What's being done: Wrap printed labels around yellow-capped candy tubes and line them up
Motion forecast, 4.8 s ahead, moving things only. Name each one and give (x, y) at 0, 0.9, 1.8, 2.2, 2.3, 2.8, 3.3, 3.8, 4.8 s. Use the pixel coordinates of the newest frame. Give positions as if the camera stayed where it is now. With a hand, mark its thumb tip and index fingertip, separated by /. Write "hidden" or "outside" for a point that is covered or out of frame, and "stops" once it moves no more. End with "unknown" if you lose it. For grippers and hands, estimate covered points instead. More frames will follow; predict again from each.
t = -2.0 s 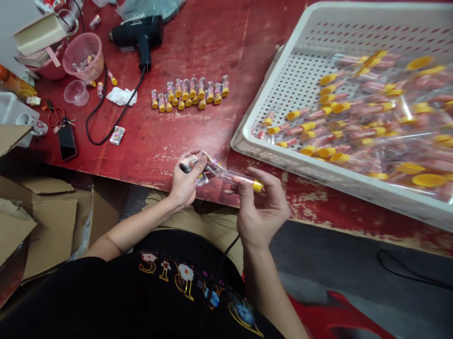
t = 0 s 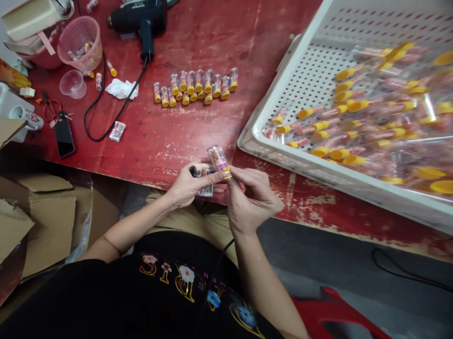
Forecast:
stack of printed labels: (202, 179) (183, 153) (196, 163) (199, 167) (199, 167) (202, 173) (203, 174) (205, 175) (203, 168)
yellow-capped candy tube: hidden hidden (226, 170) (240, 182) (246, 187) (255, 185) (251, 189) (246, 193) (219, 159)
left hand: (229, 173)/(220, 164) (193, 140)/(187, 135) (211, 139)/(196, 144) (213, 142)/(201, 145) (217, 143)/(205, 145) (224, 149)/(210, 151) (225, 153)/(210, 154) (230, 156)/(214, 153) (228, 158)/(213, 146)
right hand: (228, 175)/(231, 171) (328, 67)/(353, 64) (236, 154)/(226, 156) (228, 187)/(250, 154) (231, 189)/(254, 165) (255, 193)/(274, 173) (261, 202)/(273, 186) (257, 204)/(261, 197) (225, 171)/(231, 163)

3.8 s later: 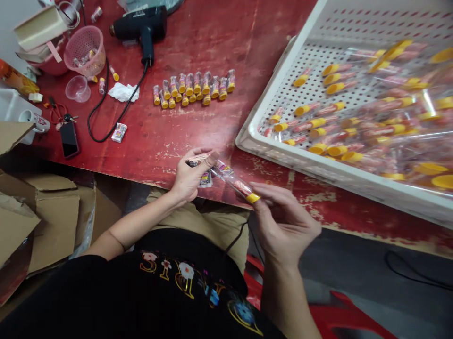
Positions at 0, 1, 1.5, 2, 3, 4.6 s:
stack of printed labels: (202, 171) (200, 166) (173, 150) (193, 141) (194, 162) (188, 152)
yellow-capped candy tube: (241, 187) (215, 156) (212, 80) hidden hidden hidden
yellow-capped candy tube: hidden hidden hidden hidden (238, 165) (197, 140)
left hand: (224, 152)/(210, 151) (223, 154)/(210, 144) (178, 138)/(174, 134) (206, 127)/(197, 122) (207, 139)/(196, 146) (199, 132)/(191, 129)
right hand: (252, 199)/(255, 191) (221, 167)/(225, 159) (219, 75)/(215, 67) (304, 76)/(330, 77) (230, 169)/(232, 155) (208, 145)/(208, 138)

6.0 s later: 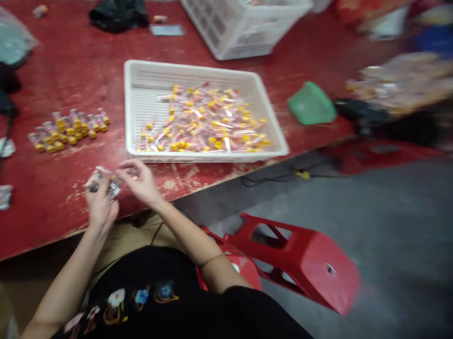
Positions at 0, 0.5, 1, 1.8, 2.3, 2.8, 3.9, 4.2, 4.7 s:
stack of printed labels: (104, 184) (115, 197) (115, 201) (106, 200) (87, 193) (105, 170) (123, 194) (131, 198) (137, 201)
yellow-capped candy tube: (125, 173) (138, 198) (135, 199) (113, 187) (101, 124) hidden hidden hidden hidden
left hand: (114, 167)/(106, 173) (121, 178)/(118, 183) (124, 186)/(121, 186) (120, 193)/(106, 174) (87, 180)/(82, 176) (112, 159)/(104, 158) (130, 176)/(126, 179) (139, 181)/(135, 184) (147, 187)/(143, 189)
right hand: (119, 169)/(125, 167) (136, 207)/(134, 197) (146, 210)/(131, 199) (125, 194)/(116, 187) (109, 121)/(107, 121) unknown

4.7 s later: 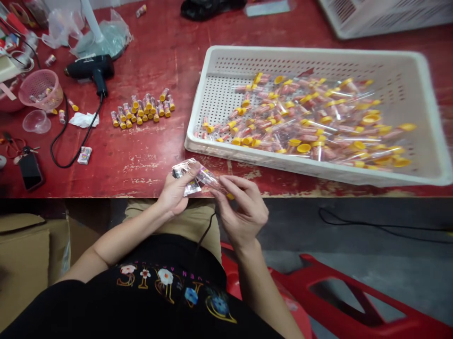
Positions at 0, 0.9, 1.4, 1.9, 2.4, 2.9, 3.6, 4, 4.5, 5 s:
stack of printed labels: (187, 176) (155, 161) (135, 159) (149, 149) (172, 159) (194, 168) (229, 179) (221, 180) (218, 176) (211, 182)
yellow-capped candy tube: (216, 186) (165, 153) (167, 99) hidden hidden hidden hidden hidden hidden hidden
yellow-capped candy tube: hidden hidden hidden hidden (198, 154) (245, 180) (262, 203) (266, 194) (286, 191) (260, 195)
left hand: (204, 163)/(194, 168) (163, 144)/(159, 145) (134, 147)/(130, 145) (153, 138)/(147, 140) (183, 143)/(169, 145) (215, 145)/(202, 149) (267, 169)/(234, 155) (253, 160)/(225, 151) (242, 159)/(222, 157) (237, 170)/(221, 161)
right hand: (215, 193)/(218, 178) (172, 159)/(171, 152) (174, 91)/(169, 85) unknown

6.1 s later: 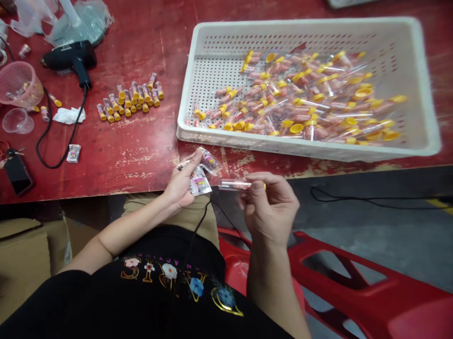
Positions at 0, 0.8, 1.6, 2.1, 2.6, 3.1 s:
stack of printed labels: (197, 176) (215, 168) (204, 189) (169, 171) (134, 160) (149, 149)
yellow-capped candy tube: (242, 186) (261, 174) (225, 180) (177, 154) (145, 93) hidden
left hand: (205, 148)/(203, 155) (240, 139)/(227, 148) (223, 165)/(215, 164) (171, 144)/(172, 146) (134, 149)/(131, 144) (156, 133)/(150, 134)
right hand: (249, 181)/(245, 182) (298, 193)/(275, 177) (230, 191)/(232, 177) (183, 158)/(183, 151) (152, 91)/(148, 86) (191, 86)/(191, 91)

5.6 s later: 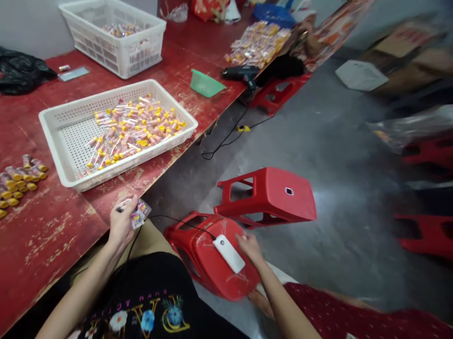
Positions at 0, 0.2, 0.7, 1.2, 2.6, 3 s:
stack of printed labels: (136, 213) (136, 211) (117, 220) (112, 225) (85, 245) (54, 253)
yellow-capped candy tube: hidden (190, 213) (138, 216) (133, 224) (85, 229) (23, 192)
left hand: (139, 197)/(131, 197) (136, 197)/(129, 198) (116, 203)/(115, 206) (113, 205)/(112, 209) (80, 225)/(80, 222) (45, 244)/(41, 242)
right hand: (220, 219)/(223, 222) (176, 211)/(178, 209) (132, 218)/(136, 206) (138, 230)/(128, 221) (93, 231)/(88, 228) (17, 193)/(17, 195)

